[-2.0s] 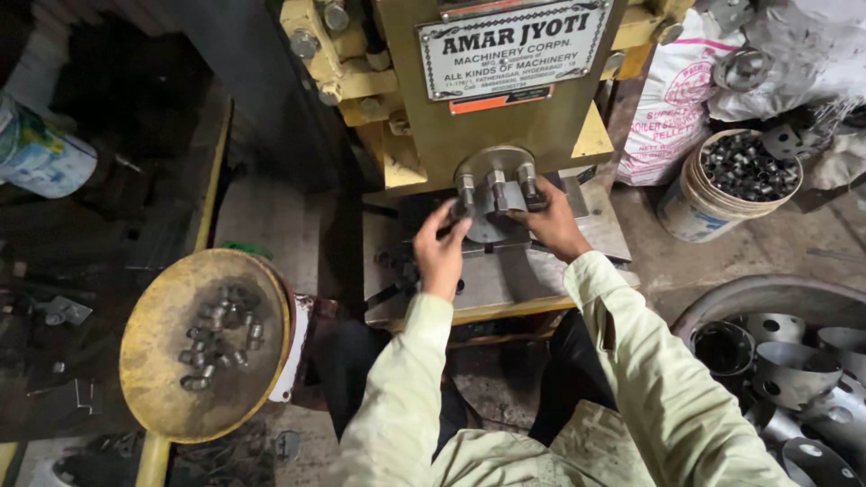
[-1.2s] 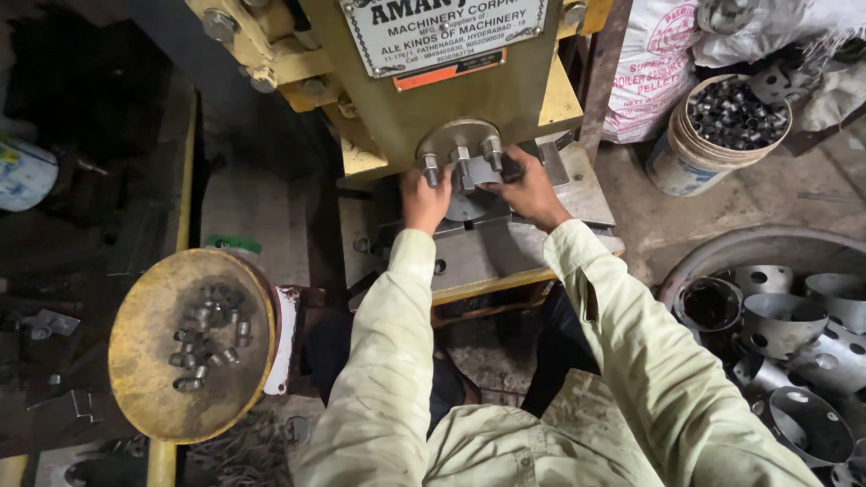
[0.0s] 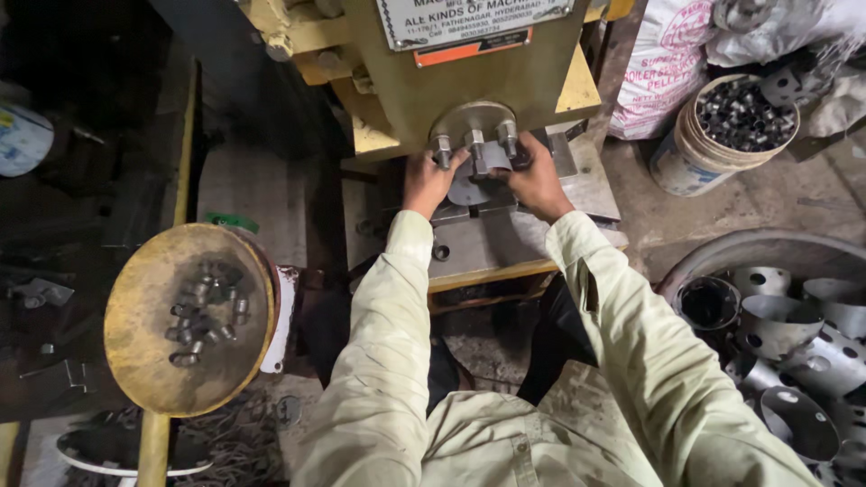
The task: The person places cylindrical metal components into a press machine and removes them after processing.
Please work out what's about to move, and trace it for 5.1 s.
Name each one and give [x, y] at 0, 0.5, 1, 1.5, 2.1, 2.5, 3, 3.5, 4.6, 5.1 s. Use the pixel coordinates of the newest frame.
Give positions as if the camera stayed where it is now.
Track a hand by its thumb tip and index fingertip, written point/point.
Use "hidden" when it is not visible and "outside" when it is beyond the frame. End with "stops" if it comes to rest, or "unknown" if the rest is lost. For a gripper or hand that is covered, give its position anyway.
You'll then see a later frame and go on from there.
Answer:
perforated metal cylinder: [482, 172] [478, 174] [475, 172] [474, 172] [476, 171] [477, 174] [476, 196] [503, 247] [472, 173] [480, 171]
small steel bushing: hidden hidden hidden hidden hidden hidden hidden hidden [425, 180] [443, 165]
left hand: [468, 152]/[450, 155] [468, 155]/[447, 144] [471, 155]/[448, 159] [460, 185]/[426, 134] [461, 185]/[429, 141] [464, 186]/[428, 140] [451, 221]/[427, 171] [256, 320]/[211, 313] [437, 189]/[420, 169] [457, 154]/[453, 153]
right hand: [490, 173]/[501, 149] [486, 178]/[506, 152] [486, 175]/[498, 148] [486, 173]/[499, 151] [504, 172]/[508, 159] [498, 174]/[505, 158] [486, 213]/[501, 173] [513, 275]/[531, 217] [488, 177]/[498, 154] [488, 176]/[498, 155]

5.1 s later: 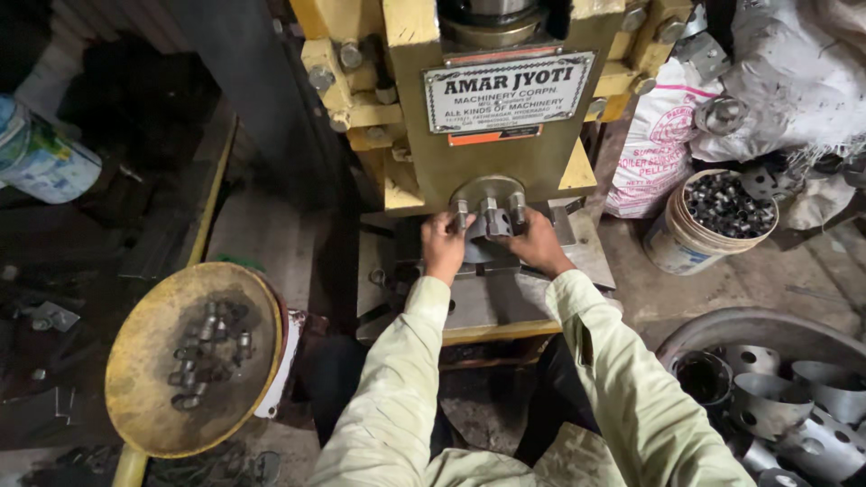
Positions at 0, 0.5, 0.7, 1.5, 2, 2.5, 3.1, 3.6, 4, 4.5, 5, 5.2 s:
small steel bushing: [453, 225] [453, 228] [449, 229] [451, 223] [443, 304] stops
small steel bushing: hidden hidden hidden hidden hidden hidden hidden hidden [446, 259] [451, 228] hidden hidden
left hand: [468, 216]/[464, 215] [474, 220]/[459, 220] [465, 223]/[457, 225] [469, 218]/[456, 216] [434, 320]/[424, 302] [271, 329]/[241, 315] [237, 373]/[235, 375] [313, 323]/[323, 311] [448, 275]/[445, 247] [477, 222]/[458, 220] [473, 218]/[454, 205] [472, 219]/[449, 205]
right hand: [495, 238]/[505, 220] [496, 242]/[506, 220] [494, 241]/[505, 218] [493, 240]/[505, 219] [494, 237]/[503, 219] [500, 236]/[510, 224] [509, 238]/[517, 224] [510, 240]/[515, 227] [513, 237]/[511, 213] [507, 241]/[511, 217] [507, 238]/[509, 214] [501, 236]/[509, 214]

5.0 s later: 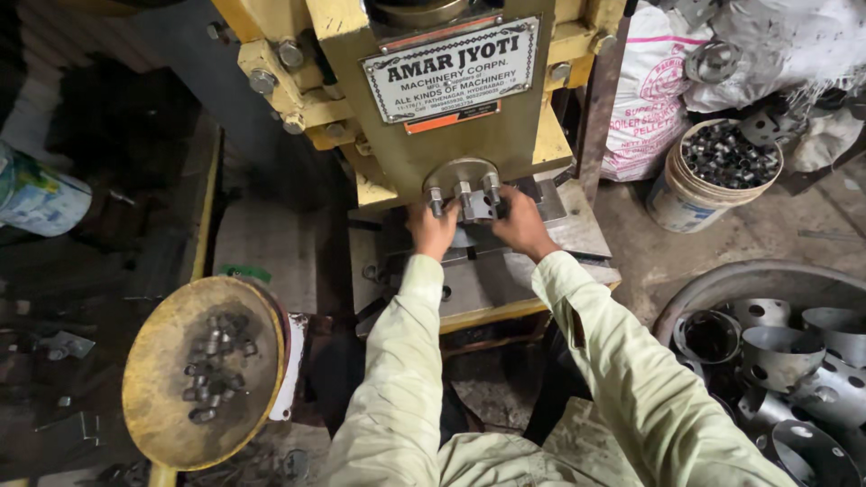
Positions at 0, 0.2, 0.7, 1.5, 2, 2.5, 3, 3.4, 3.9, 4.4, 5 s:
perforated metal cylinder: [474, 214] [472, 214] [472, 213] [470, 216] [472, 216] [472, 217] [470, 228] [485, 274] [501, 283] [492, 253] [477, 222]
small steel bushing: hidden hidden hidden [426, 213] [427, 215] [430, 218] [432, 232] hidden hidden hidden hidden
small steel bushing: hidden hidden hidden hidden hidden hidden hidden hidden [199, 410] [366, 302] [427, 261]
left hand: [458, 202]/[437, 191] [458, 203]/[434, 191] [458, 205]/[440, 199] [457, 223]/[436, 193] [454, 233]/[430, 197] [455, 236]/[429, 195] [460, 247]/[442, 206] [283, 311]/[252, 308] [204, 392]/[203, 402] [385, 303]/[364, 286] [433, 266]/[434, 246]
right hand: [493, 219]/[493, 194] [486, 218]/[492, 195] [480, 218]/[496, 191] [479, 218]/[494, 195] [481, 218]/[493, 194] [485, 220]/[496, 197] [482, 242]/[498, 200] [499, 283]/[508, 245] [526, 298]/[514, 244] [514, 277]/[520, 225] [494, 241]/[502, 197]

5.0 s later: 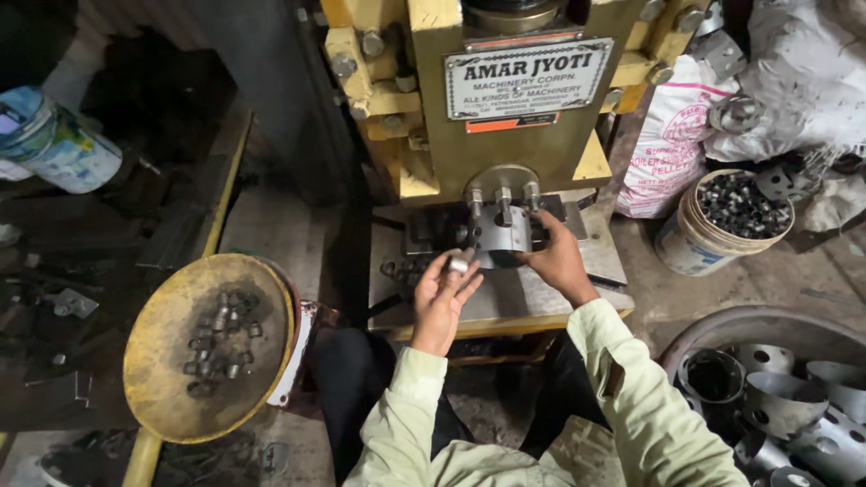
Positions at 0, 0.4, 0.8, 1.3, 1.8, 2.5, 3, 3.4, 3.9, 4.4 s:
perforated metal cylinder: [501, 235] [499, 237] [501, 238] [499, 242] [526, 274] [509, 241] [498, 230] [504, 228] [497, 229] [496, 228]
small steel bushing: [459, 264] [437, 271] [410, 315] [410, 302] stops
small steel bushing: hidden hidden hidden hidden [190, 381] [428, 263] [453, 221] stops
left hand: [456, 271]/[458, 252] [452, 278]/[443, 261] [425, 323]/[417, 305] [295, 311]/[251, 310] [238, 371]/[226, 363] [435, 275]/[425, 250] [470, 220]/[457, 205] [491, 217]/[466, 210] [491, 221]/[477, 217] [489, 235]/[462, 202]
right hand: [516, 255]/[528, 213] [519, 257]/[528, 213] [519, 258]/[532, 213] [516, 258]/[524, 212] [541, 296]/[556, 254] [525, 262]/[535, 217] [509, 233]/[520, 207] [510, 236]/[524, 212] stops

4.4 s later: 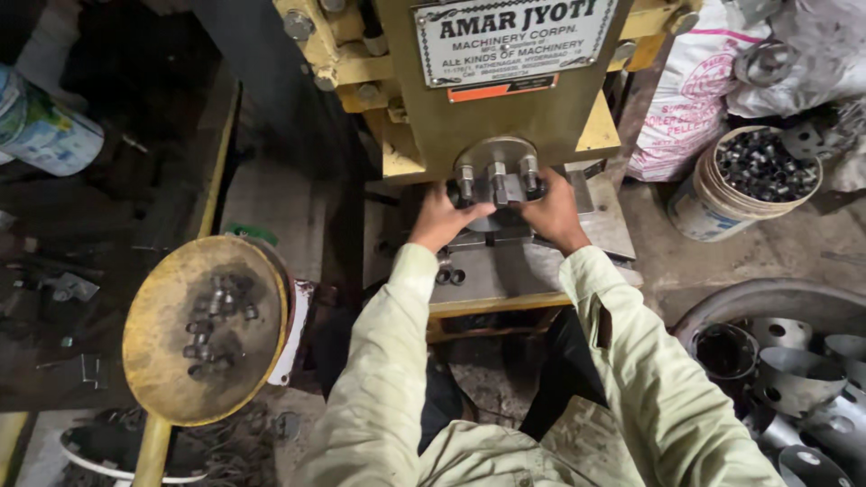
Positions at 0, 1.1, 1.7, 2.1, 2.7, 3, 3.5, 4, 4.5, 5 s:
perforated metal cylinder: [495, 200] [497, 203] [508, 231] hidden hidden hidden hidden hidden hidden hidden
perforated metal cylinder: hidden hidden hidden hidden hidden hidden hidden [820, 431] [513, 343] [502, 302]
small steel bushing: hidden hidden hidden hidden hidden hidden [296, 324] [432, 311] [467, 306] [458, 282]
left hand: [488, 208]/[459, 173] [484, 216]/[457, 170] [468, 251]/[449, 202] [259, 323]/[228, 312] [246, 332]/[213, 339] [257, 354]/[234, 351] [300, 331]/[290, 316] [430, 319]/[438, 309] [454, 313]/[464, 295] [463, 285]/[459, 273]
right hand: [510, 204]/[529, 180] [515, 204]/[529, 183] [524, 253]/[529, 219] [830, 387]/[830, 378] [865, 460]/outside [858, 481]/outside [774, 437]/[819, 404] [772, 433]/[830, 373] [548, 339]/[505, 295] [515, 315]/[525, 269]

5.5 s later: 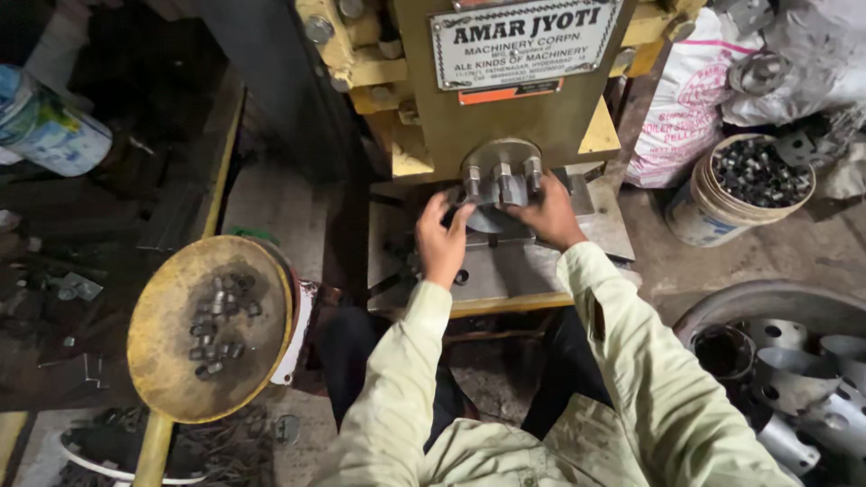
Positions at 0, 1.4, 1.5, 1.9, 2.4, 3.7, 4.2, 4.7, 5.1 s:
small steel bushing: [453, 200] [478, 278] stops
left hand: [471, 206]/[455, 193] [476, 296]/[458, 263] [423, 282]/[403, 257] [259, 338]/[229, 327] [245, 354]/[237, 357] [489, 188]/[467, 192] [488, 183]/[467, 188] [487, 188]/[472, 193] [487, 188]/[472, 185]

